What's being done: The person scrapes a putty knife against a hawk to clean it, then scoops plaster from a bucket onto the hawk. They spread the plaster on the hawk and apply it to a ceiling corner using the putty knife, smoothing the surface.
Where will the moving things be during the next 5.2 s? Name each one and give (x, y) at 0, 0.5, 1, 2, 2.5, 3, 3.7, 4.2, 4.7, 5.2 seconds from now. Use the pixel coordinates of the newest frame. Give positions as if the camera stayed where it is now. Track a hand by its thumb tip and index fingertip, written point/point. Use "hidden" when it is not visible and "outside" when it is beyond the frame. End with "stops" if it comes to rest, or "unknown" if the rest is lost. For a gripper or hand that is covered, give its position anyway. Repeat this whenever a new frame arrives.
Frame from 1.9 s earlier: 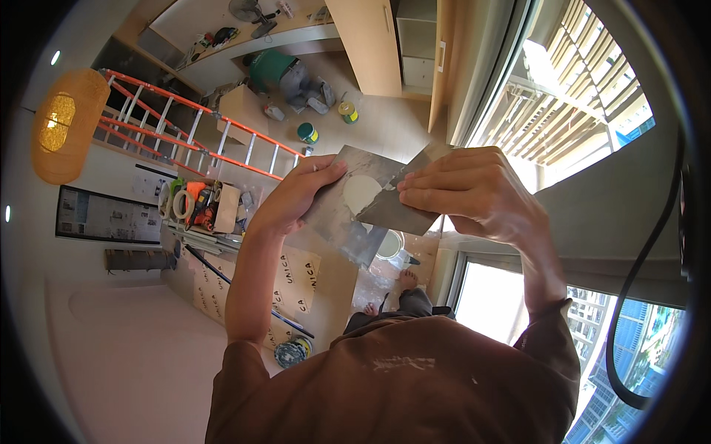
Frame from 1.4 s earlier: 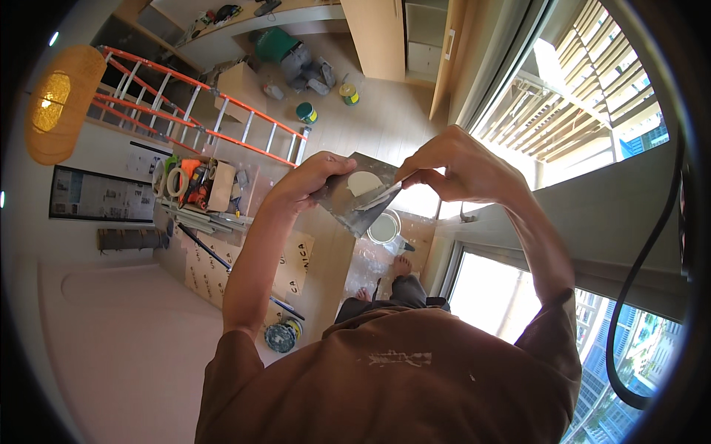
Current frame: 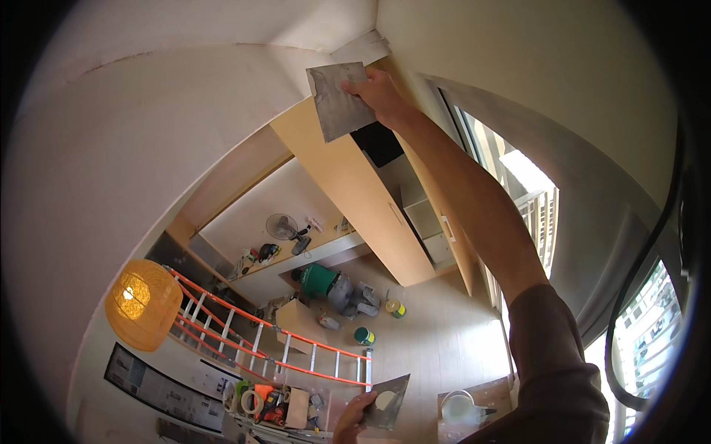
metal hawk plate with plaster blob: (386, 402) (382, 405) (382, 407) (379, 347) (367, 249) (350, 190) (348, 183) (348, 185) (348, 191) (363, 295)
flat steel putty knife: (341, 100) (333, 87) (326, 87) (309, 82) (313, 99) (308, 115) (290, 131) (272, 142) (262, 161) (430, 183)
left hand: (371, 391)/(379, 394) (367, 394)/(376, 396) (367, 395)/(376, 398) (361, 331)/(366, 336) (345, 239)/(352, 239) (332, 186)/(335, 189) (328, 177)/(331, 179) (328, 179)/(330, 179) (328, 180)/(333, 183) (344, 276)/(355, 277)
right hand: (344, 81)/(344, 77) (331, 74)/(335, 64) (316, 73)/(320, 66) (304, 72)/(312, 63) (297, 67)/(309, 61) (283, 78)/(298, 79) (264, 93)/(287, 97) (247, 107)/(278, 111) (256, 144)/(271, 127) (442, 169)/(434, 161)

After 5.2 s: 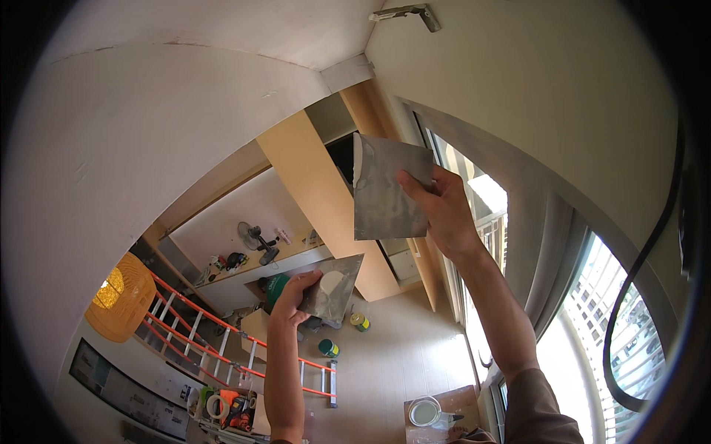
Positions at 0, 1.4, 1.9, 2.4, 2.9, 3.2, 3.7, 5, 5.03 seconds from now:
metal hawk plate with plaster blob: (332, 289) (321, 308) (326, 312) (327, 311) (313, 315) (312, 315) (323, 315) (306, 333) (307, 333)
flat steel putty knife: (391, 188) (305, 101) (290, 108) (332, 93) (308, 82) (297, 82) (285, 83) (318, 106) (317, 107)
left hand: (317, 271)/(325, 273) (302, 292)/(310, 296) (307, 293)/(316, 295) (308, 293)/(317, 295) (293, 300)/(302, 302) (295, 300)/(303, 304) (304, 298)/(312, 303) (289, 321)/(297, 324) (289, 321)/(297, 324)
right hand: (400, 177)/(395, 172) (306, 90)/(308, 92) (295, 95)/(303, 107) (334, 72)/(332, 80) (309, 68)/(310, 74) (297, 70)/(297, 73) (282, 72)/(281, 72) (318, 94)/(324, 101) (317, 94)/(323, 101)

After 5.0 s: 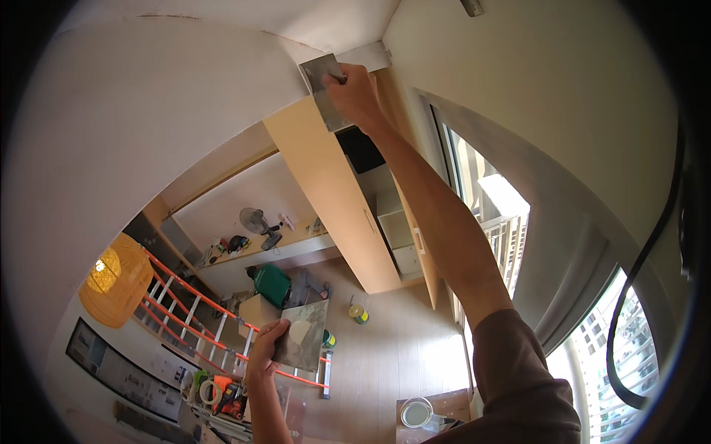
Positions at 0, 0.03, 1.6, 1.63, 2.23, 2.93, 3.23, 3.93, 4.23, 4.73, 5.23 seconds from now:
metal hawk plate with plaster blob: (301, 334) (302, 334) (319, 339) (320, 339) (326, 339) (312, 345) (311, 345) (301, 353) (300, 356) (284, 363) (293, 357)
flat steel putty knife: (327, 91) (325, 92) (289, 96) (287, 98) (247, 107) (336, 108) (324, 105) (327, 94) (315, 92) (296, 109) (328, 109)
left hand: (283, 321)/(291, 324) (283, 321)/(291, 324) (300, 320)/(310, 323) (300, 320)/(310, 323) (306, 319)/(315, 323) (295, 326)/(303, 330) (294, 328)/(300, 331) (283, 337)/(291, 339) (281, 340)/(288, 342) (267, 351)/(273, 351) (274, 342)/(281, 344)
right hand: (327, 78)/(334, 86) (326, 79)/(333, 87) (292, 101)/(300, 116) (291, 101)/(300, 116) (259, 121)/(272, 138) (339, 94)/(346, 113) (327, 96)/(330, 109) (333, 97)/(337, 82) (325, 110)/(320, 90) (312, 131)/(300, 101) (341, 116)/(337, 100)

